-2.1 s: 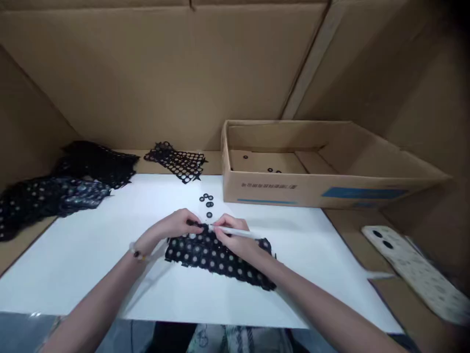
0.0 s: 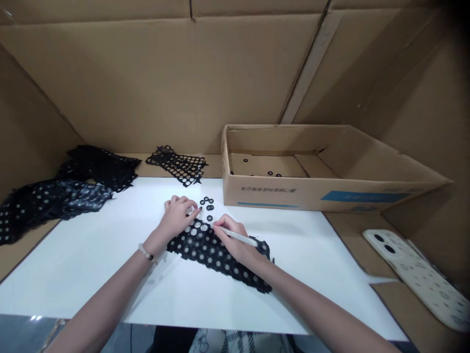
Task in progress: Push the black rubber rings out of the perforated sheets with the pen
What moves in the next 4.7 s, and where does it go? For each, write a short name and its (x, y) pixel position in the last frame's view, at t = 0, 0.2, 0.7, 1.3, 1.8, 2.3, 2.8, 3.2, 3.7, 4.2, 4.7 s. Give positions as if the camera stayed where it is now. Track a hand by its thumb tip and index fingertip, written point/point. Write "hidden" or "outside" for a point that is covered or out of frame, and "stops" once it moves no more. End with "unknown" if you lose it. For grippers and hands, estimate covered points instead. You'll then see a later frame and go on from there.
white pen: (236, 235) (236, 233) (232, 243) (235, 236) (232, 237) (232, 237) (235, 234) (232, 231) (238, 224) (228, 227) (225, 242)
left hand: (198, 209)/(196, 208) (205, 219)/(202, 211) (198, 244)/(184, 240) (203, 232)/(195, 234) (205, 232)/(202, 233) (200, 226)/(195, 219) (179, 194)/(179, 201) (194, 203)/(197, 199) (207, 225)/(207, 220) (199, 210)/(200, 210) (206, 223)/(210, 219)
right hand: (216, 225)/(217, 231) (216, 225)/(217, 231) (209, 238)/(209, 243) (214, 230)/(213, 232) (214, 228)/(213, 234) (215, 228)/(214, 234) (214, 227)/(215, 232) (214, 227)/(215, 230) (244, 217)/(228, 211) (234, 214)/(226, 213) (231, 228)/(225, 224)

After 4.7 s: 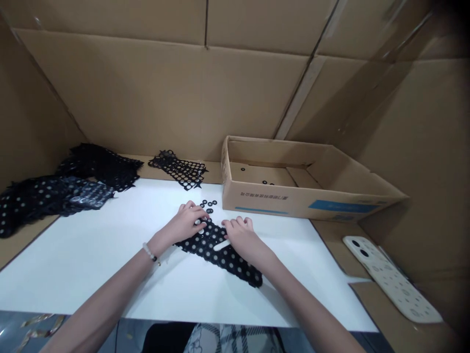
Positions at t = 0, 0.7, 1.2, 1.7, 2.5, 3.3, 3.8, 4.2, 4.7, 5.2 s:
white pen: (224, 243) (256, 224) (236, 236) (237, 234) (231, 239) (231, 242) (230, 246) (238, 239) (241, 238) (252, 239)
black perforated rubber sheet: (219, 252) (219, 251) (217, 250) (217, 249) (217, 250) (215, 249) (210, 252) (207, 252) (219, 248) (223, 241)
left hand: (207, 224)/(211, 220) (208, 232)/(206, 231) (207, 228)/(205, 231) (207, 228)/(206, 227) (207, 228)/(205, 228) (195, 204)/(194, 208) (207, 232)/(205, 228) (198, 243)/(192, 240) (217, 231)/(215, 228) (219, 241)/(219, 206)
right hand: (230, 230)/(224, 226) (248, 209)/(234, 218) (220, 230)/(218, 229) (219, 228)/(215, 228) (217, 228)/(214, 230) (215, 232)/(211, 234) (213, 237)/(210, 238) (219, 231)/(217, 233) (226, 233)/(227, 231) (228, 229)/(237, 230)

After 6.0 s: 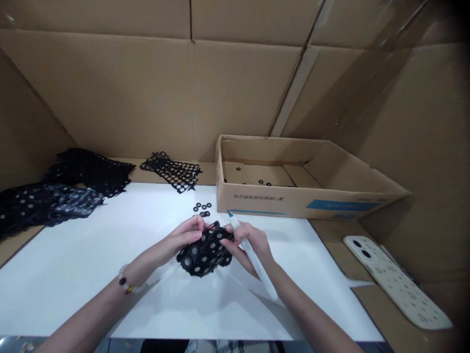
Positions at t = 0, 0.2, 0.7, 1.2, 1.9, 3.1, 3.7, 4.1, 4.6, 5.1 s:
white pen: (252, 255) (251, 253) (263, 242) (268, 231) (243, 253) (235, 253) (231, 257) (232, 255) (231, 258) (231, 261)
black perforated rubber sheet: (206, 250) (207, 248) (214, 260) (221, 252) (219, 246) (223, 241) (220, 244) (221, 244) (215, 251) (216, 252)
left hand: (202, 234)/(204, 232) (208, 246)/(212, 234) (209, 249)/(199, 249) (211, 246)/(204, 251) (207, 238)/(199, 244) (206, 234)/(208, 225) (205, 235)/(202, 235) (207, 238)/(204, 241) (193, 213)/(193, 216) (205, 230)/(205, 229)
right hand: (224, 240)/(238, 248) (222, 236)/(234, 241) (230, 239)/(243, 234) (245, 217)/(240, 217) (222, 243)/(216, 241) (218, 241)/(213, 239) (213, 246)/(210, 244) (212, 245)/(211, 244) (209, 251)/(209, 252) (208, 255)/(207, 255)

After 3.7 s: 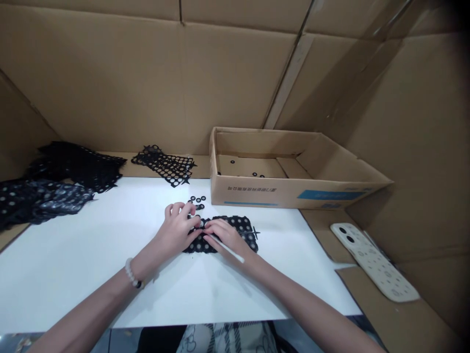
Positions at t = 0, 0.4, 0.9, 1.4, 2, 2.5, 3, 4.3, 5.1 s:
white pen: (225, 247) (226, 244) (225, 248) (225, 251) (235, 238) (239, 235) (239, 233) (233, 241) (232, 239)
black perforated rubber sheet: (214, 235) (215, 235) (210, 241) (210, 243) (205, 246) (205, 245) (205, 244) (208, 243) (203, 246)
left hand: (199, 227)/(196, 227) (201, 230)/(199, 233) (188, 206)/(187, 209) (199, 222)/(199, 221) (205, 232)/(202, 230) (205, 230)/(205, 234) (206, 228)/(207, 231) (199, 227)/(197, 224) (189, 208)/(189, 209)
right hand: (207, 237)/(204, 236) (207, 236)/(205, 235) (204, 242)/(203, 243) (203, 246)/(202, 246) (214, 235)/(213, 238) (218, 228)/(215, 229) (218, 227)/(215, 228) (213, 231)/(211, 233) (212, 233)/(212, 237)

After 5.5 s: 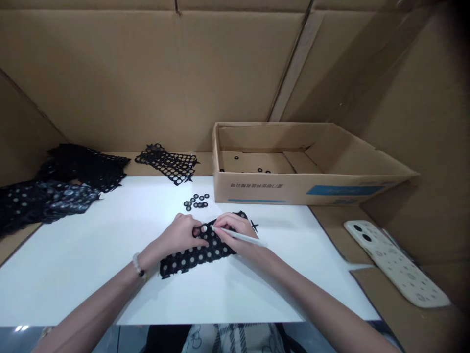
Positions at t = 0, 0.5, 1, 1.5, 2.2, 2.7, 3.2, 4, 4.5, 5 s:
white pen: (239, 236) (242, 240) (240, 235) (237, 238) (234, 235) (231, 238) (228, 238) (243, 225) (243, 232) (246, 234)
black perforated rubber sheet: (206, 245) (205, 236) (206, 235) (208, 233) (210, 235) (210, 236) (205, 242) (201, 245) stops
left hand: (209, 243)/(197, 240) (206, 229)/(194, 235) (209, 227)/(201, 232) (209, 229)/(201, 232) (207, 227)/(203, 226) (202, 227)/(207, 220) (198, 224)/(198, 233) (208, 228)/(204, 217) (208, 225)/(209, 229) (210, 225)/(209, 232)
right hand: (217, 229)/(217, 232) (217, 231)/(215, 231) (218, 227)/(216, 229) (217, 226)/(215, 232) (216, 226)/(215, 231) (212, 232)/(211, 236) (213, 233)/(212, 237) (221, 218)/(222, 224) (220, 222)/(220, 225) (219, 226)/(219, 229)

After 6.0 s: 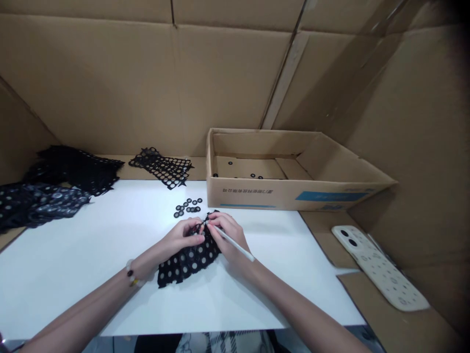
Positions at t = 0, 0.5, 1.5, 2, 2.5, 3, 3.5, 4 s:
black perforated rubber sheet: (192, 253) (194, 245) (191, 248) (190, 248) (191, 249) (190, 247) stops
left hand: (206, 235)/(201, 238) (196, 230)/(188, 237) (146, 191)/(156, 217) (178, 203)/(176, 193) (201, 240)/(192, 245) (201, 238)/(188, 240) (199, 232)/(186, 240) (200, 231)/(192, 237)
right hand: (211, 225)/(208, 229) (209, 233)/(208, 236) stops

